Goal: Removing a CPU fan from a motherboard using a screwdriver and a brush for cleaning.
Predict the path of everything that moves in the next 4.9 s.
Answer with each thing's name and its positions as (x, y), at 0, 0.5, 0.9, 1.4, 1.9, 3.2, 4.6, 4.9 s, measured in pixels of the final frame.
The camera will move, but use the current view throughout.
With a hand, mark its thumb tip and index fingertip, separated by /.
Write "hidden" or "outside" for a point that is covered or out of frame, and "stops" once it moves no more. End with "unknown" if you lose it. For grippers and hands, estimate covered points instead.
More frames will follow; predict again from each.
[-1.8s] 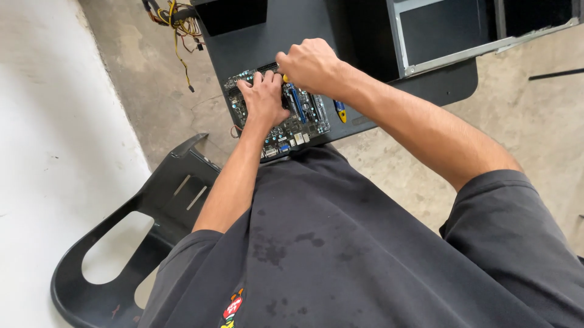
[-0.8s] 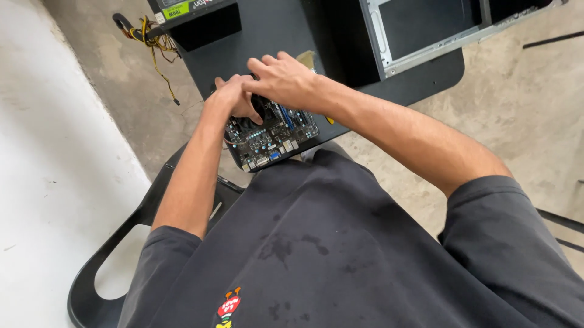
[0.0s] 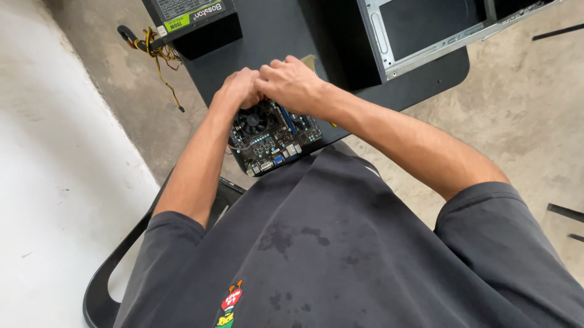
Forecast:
yellow-handled screwdriver: hidden (287, 81) (326, 80) (298, 61) outside (292, 71) (279, 113) hidden
left hand: (255, 94)/(255, 96) (258, 97)/(258, 100) (267, 98)/(262, 96) (275, 64)/(277, 66) (249, 85)/(250, 81) (239, 135)/(250, 117) (280, 120)/(280, 112) (280, 122)/(277, 115)
right hand: (269, 89)/(264, 89) (293, 78)/(294, 75) (338, 58)/(325, 66) (275, 64)/(277, 57) outside (284, 62)/(289, 63) (272, 123)/(273, 117) (272, 108)/(276, 104)

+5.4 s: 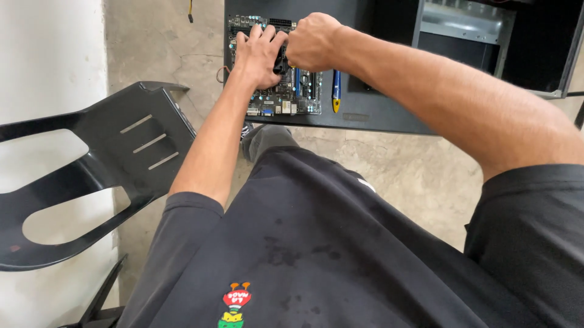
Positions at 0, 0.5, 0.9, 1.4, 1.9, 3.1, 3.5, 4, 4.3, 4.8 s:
yellow-handled screwdriver: hidden hidden hidden (292, 59) hidden (292, 55) (292, 52) (291, 42) (288, 50) (295, 50)
left hand: (278, 77)/(282, 41) (280, 76)/(284, 48) (289, 80)/(296, 50) (296, 66)/(290, 61) (303, 62)/(289, 39) (300, 64)/(299, 50) (302, 61)/(288, 56) (298, 57)/(284, 46) (315, 53)/(290, 59) (300, 56)/(297, 58)
right hand: (290, 55)/(309, 55) (302, 67)/(313, 71) (298, 60)/(309, 64) (300, 58)/(289, 46) (272, 46)/(298, 34) (300, 53)/(293, 50) (292, 61)/(289, 40) (291, 46)/(304, 43) (308, 55)/(312, 38) (286, 68)/(290, 51)

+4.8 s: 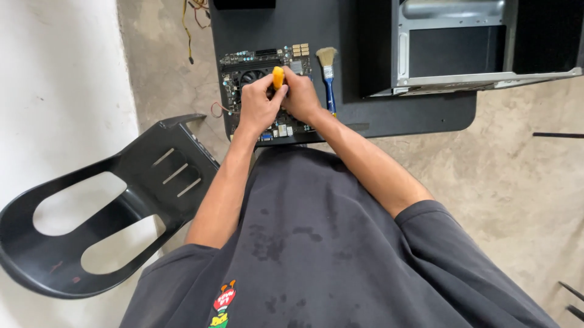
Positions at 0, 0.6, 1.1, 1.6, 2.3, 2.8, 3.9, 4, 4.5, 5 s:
yellow-handled screwdriver: (278, 80) (267, 85) (278, 87) (281, 85) (257, 79) (212, 61) (207, 47) (214, 37) (228, 27) (243, 28)
left hand: (285, 85)/(282, 86) (286, 75)/(271, 84) (285, 93)/(284, 86) (290, 89)/(289, 82) (277, 72)/(258, 79) (207, 41)/(208, 58) (192, 31)/(178, 43) (195, 27)/(187, 36) (219, 19)/(209, 17) (239, 26)/(228, 24)
right hand: (277, 94)/(278, 78) (274, 98)/(276, 80) (274, 99)/(274, 79) (277, 99)/(280, 91) (275, 99)/(273, 88) (278, 104)/(276, 93) (299, 55)/(303, 54) (312, 9)/(316, 11) outside outside

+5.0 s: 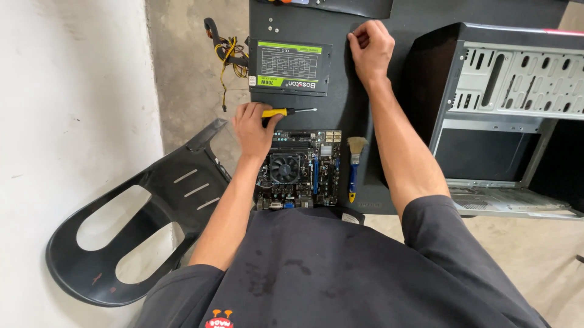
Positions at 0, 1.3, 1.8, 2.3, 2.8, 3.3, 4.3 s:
black CPU fan: (285, 169) (285, 169) (287, 168) (286, 165) (285, 175) (258, 173) (228, 189)
left hand: (282, 113)/(272, 110) (238, 178)/(241, 175) (283, 192)/(285, 152) (281, 178)/(288, 151) (288, 196)/(288, 166) (262, 197)/(253, 168) (241, 197)/(219, 170)
right hand: (351, 34)/(356, 39) (365, 35)/(368, 27) (340, 173)/(339, 172) (329, 183)/(327, 180) (310, 169)/(306, 167) (286, 158)/(281, 151) (270, 163)/(275, 152)

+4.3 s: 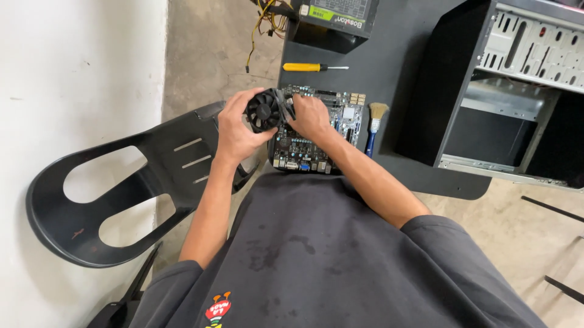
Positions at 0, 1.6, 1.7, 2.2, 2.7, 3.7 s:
black CPU fan: (265, 111) (257, 134) (258, 135) (261, 130) (258, 151) (244, 160)
blue and yellow paintbrush: (373, 130) (373, 130) (373, 130) (374, 131) (373, 126) (310, 120)
left hand: (275, 124)/(262, 86) (269, 145)/(249, 114) (269, 145)/(251, 112) (266, 145)/(259, 109) (258, 166)/(260, 134) (245, 176)/(244, 146)

